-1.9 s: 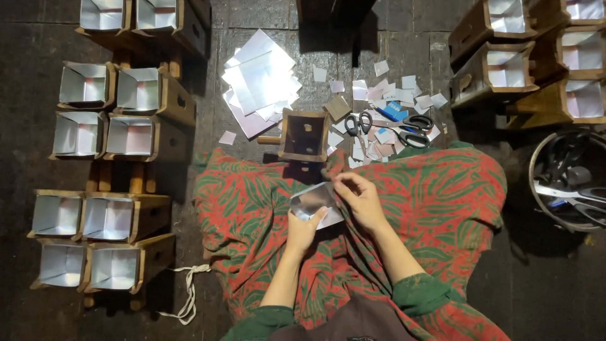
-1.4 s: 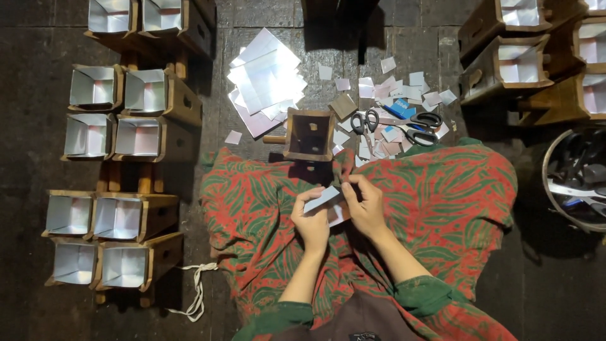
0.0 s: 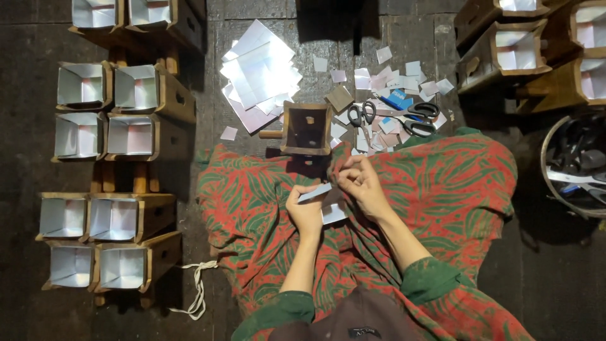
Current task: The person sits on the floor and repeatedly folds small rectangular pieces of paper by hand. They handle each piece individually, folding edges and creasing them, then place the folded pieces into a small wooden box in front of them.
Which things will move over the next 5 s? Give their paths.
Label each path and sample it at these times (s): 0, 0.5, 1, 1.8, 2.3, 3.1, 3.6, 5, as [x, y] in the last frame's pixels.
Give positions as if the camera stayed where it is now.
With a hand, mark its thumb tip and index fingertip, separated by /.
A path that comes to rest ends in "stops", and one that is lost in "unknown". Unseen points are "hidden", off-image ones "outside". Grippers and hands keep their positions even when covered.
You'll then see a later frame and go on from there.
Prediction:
folded silver foil paper liner: [324, 202] [322, 203] [320, 208] [316, 185] [319, 191] [314, 194] [309, 194] [335, 204]
left hand: [328, 187]/[317, 189] [330, 188]/[319, 187] [322, 197]/[314, 190] [330, 212]/[315, 190] [337, 211]/[318, 188] [333, 202]/[318, 190] [331, 195]/[312, 189] [346, 220]/[329, 193]
right hand: [338, 178]/[347, 164] [339, 182]/[350, 172] [371, 162]/[380, 161] [342, 186]/[345, 184] [344, 184]/[345, 186] [343, 185]/[342, 181] [340, 185]/[351, 175] [354, 174]/[356, 171]

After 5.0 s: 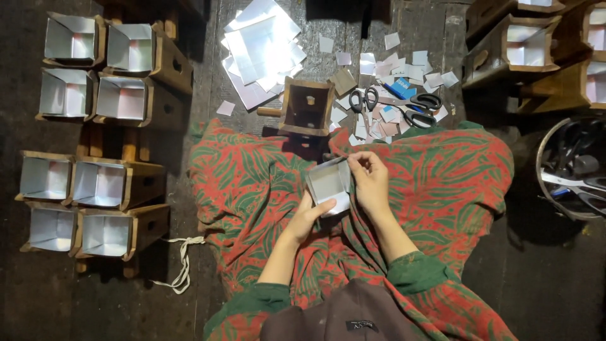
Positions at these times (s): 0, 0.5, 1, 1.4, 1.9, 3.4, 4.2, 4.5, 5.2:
folded silver foil paper liner: [329, 187] [316, 188] [316, 186] [319, 191] [312, 195] [311, 199] [313, 198] [312, 201] [312, 171]
left hand: [338, 203]/[323, 176] [305, 192]/[309, 180] [306, 184]/[308, 191] [314, 184]/[306, 186] [314, 187]/[302, 188] [309, 188]/[301, 180] [309, 185]/[303, 175] [308, 187]/[306, 175] [316, 187]/[307, 173]
right hand: [350, 158]/[352, 155] [343, 170]/[342, 171] [337, 176]/[346, 156] [341, 168]/[347, 166] [326, 174]/[336, 171] [337, 168]/[344, 159] [359, 151]/[370, 155] [322, 185]/[328, 170] [339, 174]/[345, 171]

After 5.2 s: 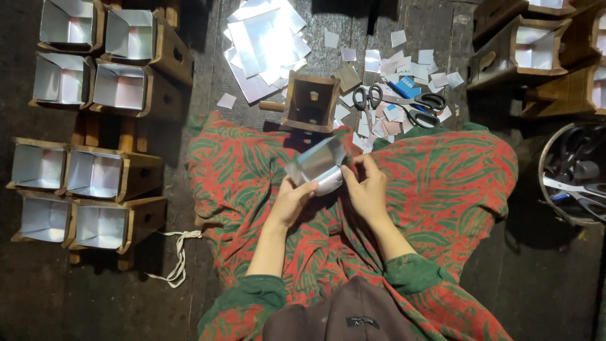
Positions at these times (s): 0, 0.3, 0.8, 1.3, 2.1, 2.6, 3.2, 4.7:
folded silver foil paper liner: [318, 167] [313, 173] [321, 172] [315, 174] [314, 174] [312, 169] [312, 171] [333, 181]
left hand: [321, 182]/[312, 168] [319, 181]/[315, 174] [327, 175]/[311, 172] [328, 184]/[316, 173] [327, 174]/[310, 166] [327, 169]/[308, 162] [329, 171]/[312, 162] [329, 185]/[318, 169]
right hand: [345, 170]/[351, 167] [346, 166]/[343, 166] [351, 158]/[349, 162] [347, 165]/[350, 161] [349, 165]/[357, 162] [347, 158]/[359, 158] [342, 162]/[342, 159] [360, 158]/[359, 155]

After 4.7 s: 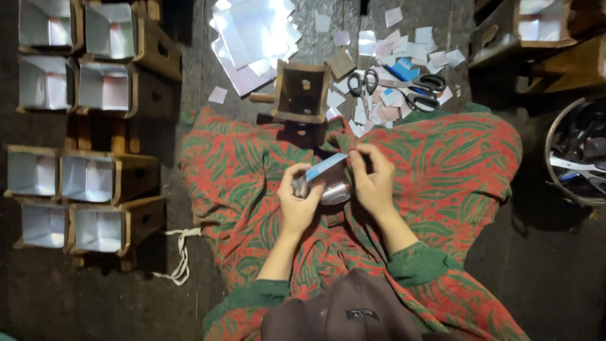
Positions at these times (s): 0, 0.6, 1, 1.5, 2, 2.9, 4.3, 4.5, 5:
folded silver foil paper liner: [327, 178] [325, 193] [327, 196] [319, 198] [317, 193] [324, 193] [322, 191] [325, 188] [327, 187]
left hand: [323, 182]/[310, 166] [317, 179]/[309, 190] [318, 179]/[310, 195] [319, 183]/[306, 193] [314, 182]/[301, 189] [316, 181]/[306, 191] [315, 181]/[304, 182] [319, 180]/[307, 181] [321, 176]/[307, 175]
right hand: [353, 153]/[352, 150] [359, 165]/[342, 178] [366, 171]/[345, 184] [347, 180]/[340, 187] [343, 176]/[337, 183] [344, 180]/[345, 184] [344, 167]/[348, 162] [349, 160]/[357, 154] [352, 158]/[362, 160]

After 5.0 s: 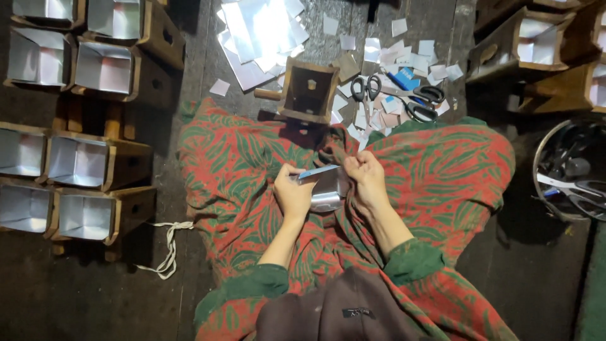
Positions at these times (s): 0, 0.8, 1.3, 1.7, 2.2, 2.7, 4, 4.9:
folded silver foil paper liner: [322, 187] [314, 167] [317, 170] [321, 173] [322, 172] [316, 167] [327, 201] [286, 198]
left hand: [317, 175]/[303, 173] [307, 168]/[281, 147] [323, 186]/[320, 176] [332, 177]/[317, 170] [331, 171]/[315, 167] [327, 175]/[310, 169] [325, 196]/[319, 214] [283, 208]/[267, 222]
right hand: [348, 160]/[358, 162] [347, 168]/[346, 164] [356, 166]/[348, 173] [359, 168]/[363, 168] [356, 174]/[363, 164] [351, 174]/[359, 164] [389, 165]/[377, 170] [404, 159]/[406, 156]

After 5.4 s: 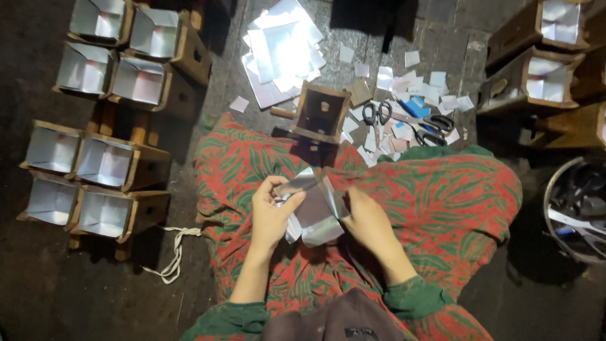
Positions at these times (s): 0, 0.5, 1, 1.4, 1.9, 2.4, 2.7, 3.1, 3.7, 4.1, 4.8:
folded silver foil paper liner: [311, 207] [317, 212] [327, 216] [337, 201] [336, 206] [336, 204] [333, 202] [333, 204] [332, 207] [325, 205] [322, 214]
left hand: [304, 194]/[290, 184] [312, 203]/[302, 192] [317, 198]/[317, 197] [324, 196]/[323, 193] [327, 196]/[320, 202] [338, 193]/[324, 194] [334, 193]/[320, 194] [334, 194]/[321, 197] [336, 195]/[322, 197] [332, 191]/[315, 191] [319, 195]/[314, 187]
right hand: [343, 215]/[347, 201] [363, 193]/[357, 197] [374, 189]/[376, 178] [366, 190]/[368, 181] [368, 185]/[355, 186] [370, 172]/[368, 174] [371, 172]/[372, 172] [360, 175]/[367, 176] [353, 181]/[366, 177] [381, 173]/[386, 175] [323, 194]/[329, 185]

